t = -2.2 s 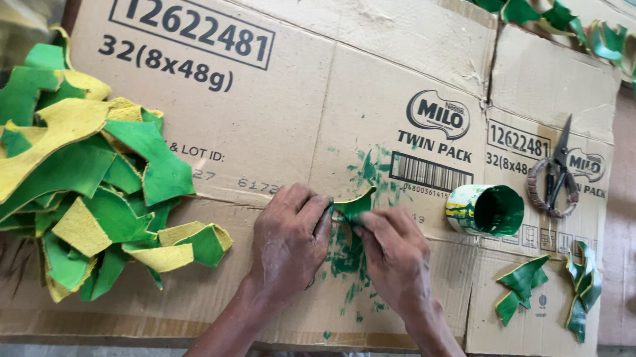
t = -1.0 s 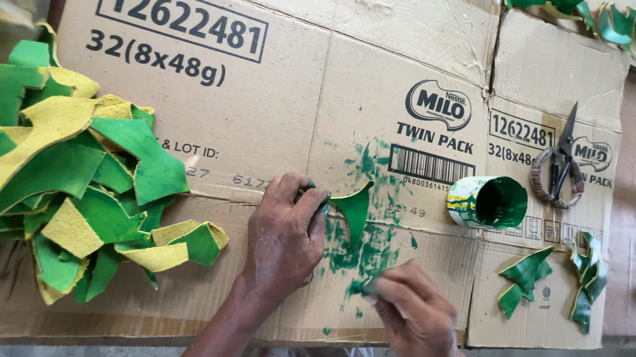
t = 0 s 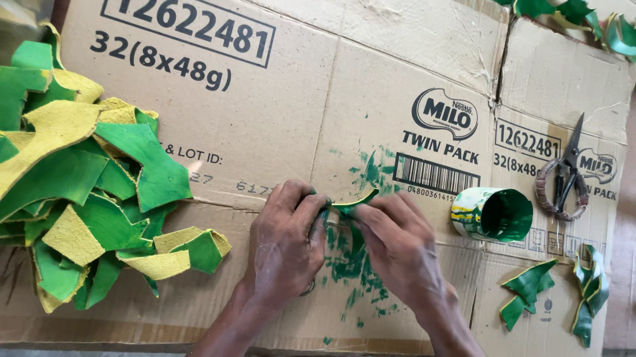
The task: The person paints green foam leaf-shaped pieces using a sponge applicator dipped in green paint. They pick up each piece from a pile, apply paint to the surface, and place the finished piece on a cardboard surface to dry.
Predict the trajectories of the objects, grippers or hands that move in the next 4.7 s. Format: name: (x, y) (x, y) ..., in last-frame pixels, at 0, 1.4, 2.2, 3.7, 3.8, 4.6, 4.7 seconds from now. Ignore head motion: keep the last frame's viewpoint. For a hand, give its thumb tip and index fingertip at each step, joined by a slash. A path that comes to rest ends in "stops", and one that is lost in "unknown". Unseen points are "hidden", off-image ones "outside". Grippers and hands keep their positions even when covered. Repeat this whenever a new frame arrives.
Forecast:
small curved three-pointed green foam piece: (350, 208) (356, 218) (346, 230) (357, 210) (358, 211) (355, 214) (355, 216)
small green paint-soaked sponge: (350, 215) (366, 195) (357, 250) (359, 235) (353, 263) (376, 202) (366, 197)
right hand: (358, 220)/(355, 211) (370, 207)/(368, 198) (359, 254)/(354, 243) (367, 242)/(363, 232) (371, 265)/(365, 254) (380, 208)/(378, 201) (373, 211)/(372, 201)

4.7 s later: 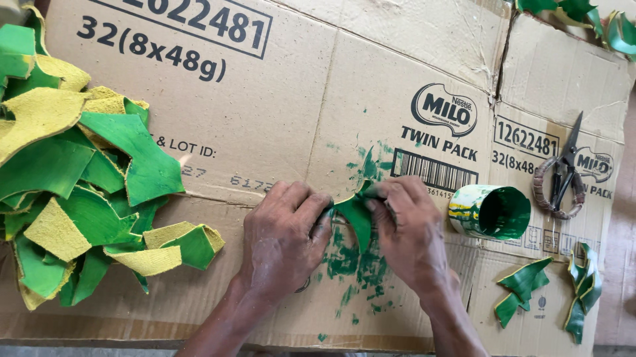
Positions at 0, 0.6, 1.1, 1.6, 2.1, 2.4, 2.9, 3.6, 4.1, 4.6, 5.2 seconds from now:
small curved three-pointed green foam piece: (356, 212) (357, 215) (358, 212) (362, 218) (357, 213) (354, 212) (359, 219) (368, 236) (355, 206) (347, 154) (354, 108)
small green paint-soaked sponge: (367, 192) (356, 198) (351, 319) (386, 202) (351, 263) (363, 199) (349, 316) (379, 295) (391, 231) (396, 187) (404, 146)
left hand: (327, 221)/(327, 203) (328, 221)/(329, 202) (324, 219)/(327, 203) (328, 220)/(328, 203) (326, 217)/(324, 202) (325, 216)/(323, 201) (323, 224)/(330, 206) (323, 228)/(336, 212) (312, 240)/(324, 208) (315, 202)/(316, 174) (315, 158)/(315, 136)
right hand: (374, 207)/(373, 196) (365, 197)/(364, 188) (362, 317)/(359, 309) (390, 211)/(391, 203) (358, 261)/(358, 250) (367, 211)/(367, 200) (358, 326)/(359, 312) (381, 305)/(384, 291) (396, 239)/(393, 225) (410, 181)/(396, 180) (409, 150)/(400, 143)

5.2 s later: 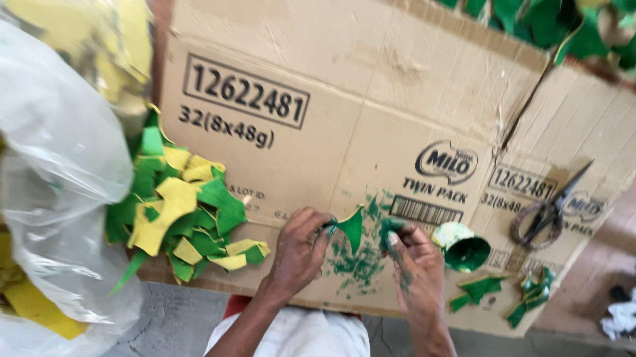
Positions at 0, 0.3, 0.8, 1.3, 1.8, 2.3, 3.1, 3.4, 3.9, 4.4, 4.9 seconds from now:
small curved three-pointed green foam piece: (351, 227) (332, 135) outside outside hidden hidden hidden hidden hidden hidden hidden
broad angular green foam piece: (224, 203) (224, 203) (224, 203) (224, 203) (224, 203) (224, 203) (237, 183) (295, 187) (360, 216) (390, 241) (385, 247)
small green paint-soaked sponge: (390, 232) (379, 179) (349, 101) (357, 83) (378, 186) (370, 250) (363, 267) (369, 269) (394, 274) (449, 289) (459, 270)
left hand: (327, 233)/(329, 219) (306, 148)/(306, 131) outside outside (330, 213)/(330, 181) (329, 241)/(334, 223) (268, 221)/(258, 203) (297, 223)/(306, 206) (341, 227)/(331, 205) (379, 241)/(396, 222) (368, 235)/(368, 215)
right hand: (390, 238)/(389, 226) (380, 188)/(379, 174) (351, 105)/(347, 97) (363, 82)/(363, 71) (384, 190)/(384, 177) (375, 256)/(378, 246) (365, 272)/(371, 262) (370, 275)/(377, 265) (392, 278)/(401, 271) (447, 295)/(454, 294) (458, 245)/(456, 241)

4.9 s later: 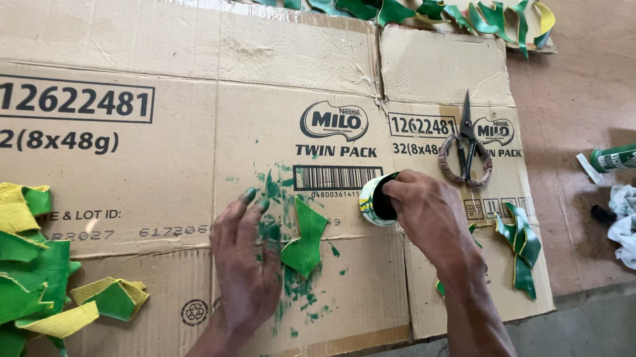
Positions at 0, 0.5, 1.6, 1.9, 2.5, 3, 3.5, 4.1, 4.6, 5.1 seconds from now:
broad angular green foam piece: (305, 239) (308, 237) (295, 246) (294, 245) (288, 251) (288, 248) (293, 258) (299, 251) stops
small green paint-soaked sponge: (401, 210) (399, 189) (326, 265) (321, 267) (293, 215) (300, 239) (319, 229) (320, 264) (308, 235) (304, 234)
left hand: (271, 231)/(260, 207) (312, 276)/(289, 216) (255, 280)/(259, 252) (265, 276)/(264, 257) (267, 278)/(261, 261) (266, 275)/(261, 257) (266, 273)/(260, 256) (271, 278)/(267, 257) (274, 280)/(268, 261) (276, 281)/(268, 266)
right hand: (392, 196)/(388, 195) (406, 194)/(403, 188) (330, 274)/(333, 261) (324, 275)/(326, 261) (298, 220)/(298, 213) (306, 244)/(302, 237) (324, 236)/(324, 229) (322, 262)/(323, 256) (313, 238)/(310, 232) (305, 238)/(306, 229)

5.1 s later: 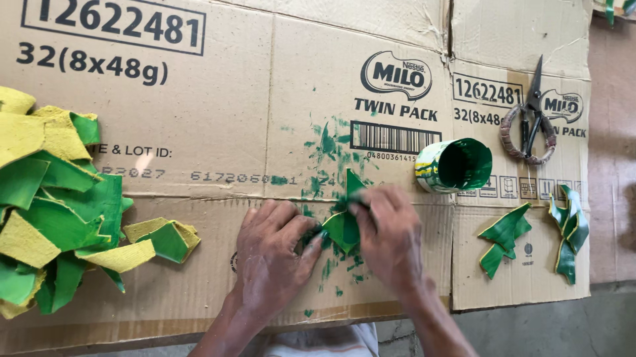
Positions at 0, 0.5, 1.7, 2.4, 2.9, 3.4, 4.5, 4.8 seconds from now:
broad angular green foam piece: (345, 216) (350, 213) (363, 201) (345, 213) (334, 221) stops
small green paint-soaked sponge: (352, 199) (361, 214) (338, 215) (392, 224) (345, 181) (366, 190) (342, 268) (338, 307)
left hand: (320, 244)/(314, 228) (316, 244)/(313, 224) (317, 235)/(313, 218) (340, 260)/(331, 194) (317, 271)/(304, 203) (315, 271)/(299, 201) (282, 242)/(286, 197) (317, 252)/(301, 196)
right hand: (352, 204)/(355, 195) (367, 230)/(369, 220) (344, 224)/(344, 213) (394, 233)/(400, 222) (350, 187)/(351, 177) (371, 201)/(375, 190) (347, 274)/(346, 263) (347, 309)/(347, 298)

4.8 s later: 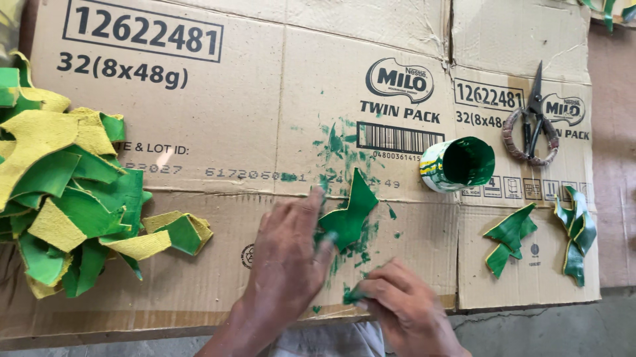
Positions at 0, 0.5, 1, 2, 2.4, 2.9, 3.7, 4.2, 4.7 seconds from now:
broad angular green foam piece: (351, 212) (363, 205) (491, 119) (531, 77) (557, 63) (588, 6) stops
small green paint-soaked sponge: (352, 296) (401, 265) (547, 192) (598, 128) (590, 125) (588, 136) (524, 202) (427, 194) (403, 202)
white cup of green paint: (457, 165) (457, 165) (457, 165) (457, 165) (457, 165) (457, 165) (467, 155) (457, 151) (457, 151)
left hand: (331, 243)/(316, 189) (358, 252)/(346, 179) (482, 168)/(487, 80) (507, 84)/(513, 34) (532, 97)/(561, 23) (560, 95)/(595, 38) (477, 105)/(502, 77) (408, 175)/(400, 166) (388, 169)/(399, 154)
right hand: (360, 299)/(360, 287) (405, 271)/(415, 258) (544, 197)/(573, 182) (601, 135)/(617, 123) (594, 130)/(602, 120) (591, 139)/(597, 130) (519, 206)/(541, 191) (434, 198)/(451, 185) (406, 209)/(426, 194)

